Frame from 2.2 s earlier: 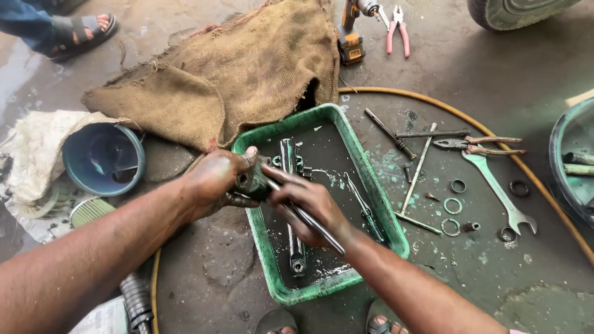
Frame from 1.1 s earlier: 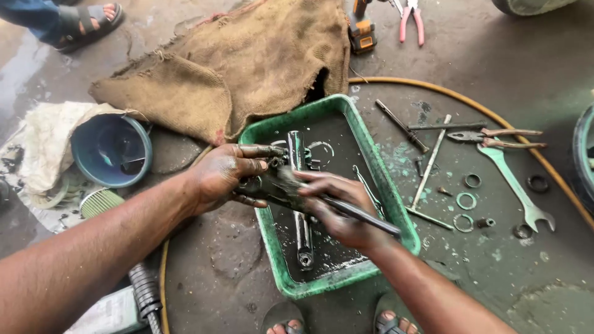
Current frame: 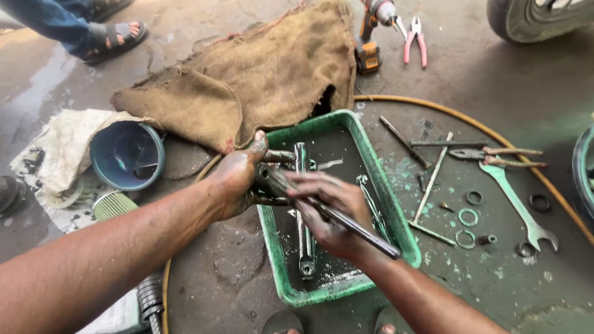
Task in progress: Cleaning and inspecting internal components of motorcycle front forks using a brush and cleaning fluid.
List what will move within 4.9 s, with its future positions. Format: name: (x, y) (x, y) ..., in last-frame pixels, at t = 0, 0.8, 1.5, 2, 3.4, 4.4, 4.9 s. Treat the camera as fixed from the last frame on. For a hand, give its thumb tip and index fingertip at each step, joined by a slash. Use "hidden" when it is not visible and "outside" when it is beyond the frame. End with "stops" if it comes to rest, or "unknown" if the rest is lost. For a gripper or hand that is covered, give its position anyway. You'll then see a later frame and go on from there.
dark fork outer tube: (270, 184) (277, 192) (296, 197) (291, 206) (293, 222) (288, 215) (287, 210)
black-handled cleaning brush: (334, 215) (335, 220) (360, 213) (357, 200) (372, 216) (349, 228) (358, 190)
left hand: (260, 132)/(291, 160) (282, 142)/(304, 160) (276, 154)/(287, 168) (283, 191)/(280, 172) (235, 209)/(267, 219) (243, 205)/(275, 205) (243, 198)/(286, 203)
right hand: (295, 208)/(286, 197) (300, 207)/(295, 189) (342, 209)/(337, 196) (330, 203)/(323, 196) (352, 221)/(346, 216) (335, 234)/(333, 226) (341, 241)/(356, 230)

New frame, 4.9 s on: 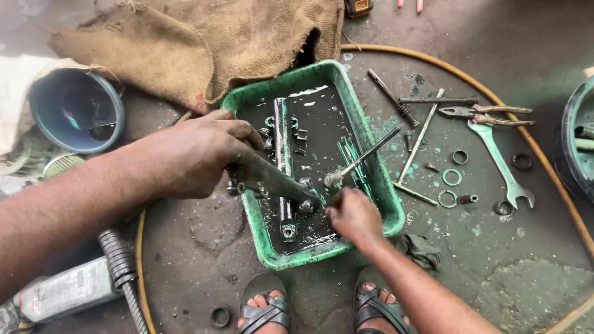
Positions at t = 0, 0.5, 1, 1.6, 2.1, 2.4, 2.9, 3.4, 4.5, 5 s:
dark fork outer tube: (270, 177) (267, 185) (263, 182) (265, 183) (266, 186) (265, 186) (266, 189) (268, 194) (261, 191) (262, 189)
flat steel scraper blade: hidden hidden (341, 180) (338, 181) (329, 168) (332, 165) (340, 164) (341, 168) (340, 170) (346, 167)
left hand: (219, 164)/(268, 169) (230, 168)/(259, 147) (227, 164)/(255, 146) (233, 160)/(260, 145) (242, 167)/(267, 152) (245, 168)/(268, 156) (250, 173)/(271, 162) (260, 178)/(276, 171) (250, 177)/(264, 167) (240, 166)/(253, 157)
right hand: (327, 207)/(343, 196) (332, 213)/(335, 208) (373, 181)/(369, 174) (346, 177)/(346, 161) (315, 178)/(316, 171) (316, 181)/(316, 175) (321, 181)/(321, 177) (321, 182)/(323, 182) (317, 186)/(320, 184) (317, 185)/(319, 180)

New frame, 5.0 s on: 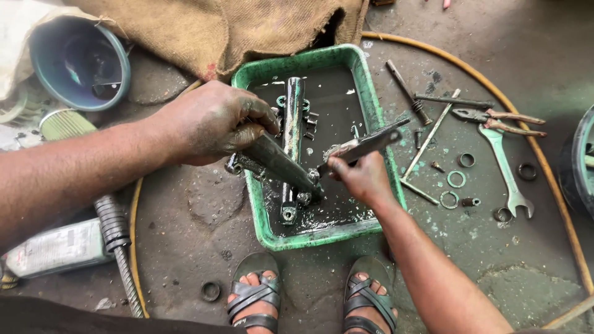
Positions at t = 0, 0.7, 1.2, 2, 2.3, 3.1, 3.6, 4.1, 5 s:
dark fork outer tube: (278, 161) (276, 164) (277, 156) (282, 154) (286, 146) (295, 154) (297, 151) (294, 150) (296, 159)
flat steel scraper blade: (358, 151) (344, 146) (319, 180) (334, 195) (343, 212) (332, 213) (344, 216) (344, 213) (348, 211)
left hand: (258, 135)/(271, 127) (265, 144)/(276, 135) (264, 125)/(277, 123) (270, 116)/(284, 116) (271, 112)/(269, 120) (300, 133)/(296, 135) (297, 128)/(293, 131) (291, 132)/(288, 129) (290, 134)/(289, 141)
right hand: (327, 166)/(329, 162) (321, 165)/(324, 165) (316, 185)/(316, 178) (326, 194)/(319, 187) (325, 197)/(322, 193) (332, 186)/(330, 181) (336, 184)/(333, 178) (332, 187)/(330, 183) (341, 189)/(337, 183)

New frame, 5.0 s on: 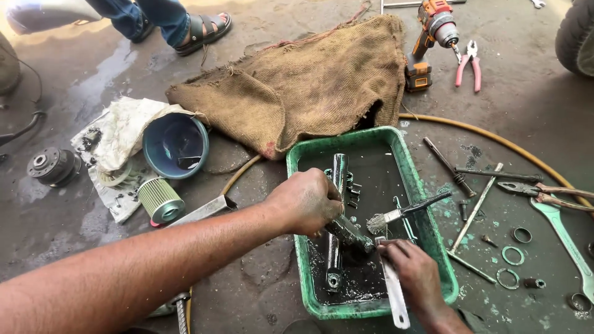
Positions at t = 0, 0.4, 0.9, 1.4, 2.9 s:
flat steel scraper blade: (392, 283) (384, 293) (386, 290) (418, 242) (384, 230)
left hand: (336, 207)/(335, 212) (338, 210)/(337, 214) (338, 209)/(332, 206) (338, 206)/(334, 205) (319, 226)/(326, 208)
right hand: (383, 259)/(379, 252) (376, 265)/(374, 258) (374, 260)/(372, 251) (381, 240)/(382, 239) (371, 235)/(375, 231)

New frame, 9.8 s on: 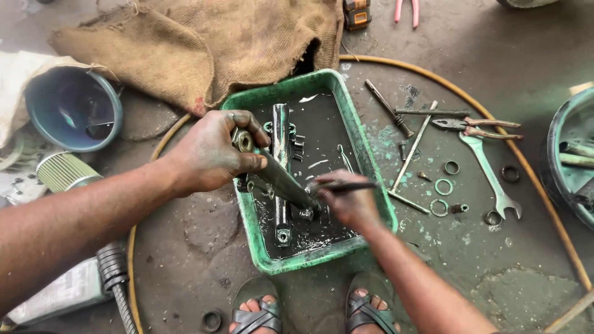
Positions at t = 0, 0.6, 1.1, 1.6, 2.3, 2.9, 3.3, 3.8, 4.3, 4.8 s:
dark fork outer tube: (278, 177) (274, 172) (269, 170) (269, 172) (267, 169) (265, 170) (264, 169) (269, 173) (270, 180) (245, 160)
black-handled cleaning brush: (342, 186) (330, 175) (328, 199) (342, 195) (333, 193) (325, 204) (325, 199) (332, 189) (333, 202) (304, 185)
left hand: (267, 163)/(264, 147) (262, 160)/(262, 147) (260, 155)/(258, 142) (255, 146)/(253, 137) (250, 151)/(248, 141) (249, 150)/(246, 140) (247, 155)/(245, 145) (249, 156)/(248, 146) (252, 159)/(251, 148) (258, 132)/(257, 123)
right hand: (322, 190)/(319, 181) (329, 183)/(330, 177) (333, 205)/(314, 198) (328, 198)/(323, 193) (314, 201)/(315, 193) (314, 204)/(307, 200) (316, 202)/(316, 198) (331, 199)/(328, 194) (336, 196)/(330, 188) (269, 174)/(264, 163)

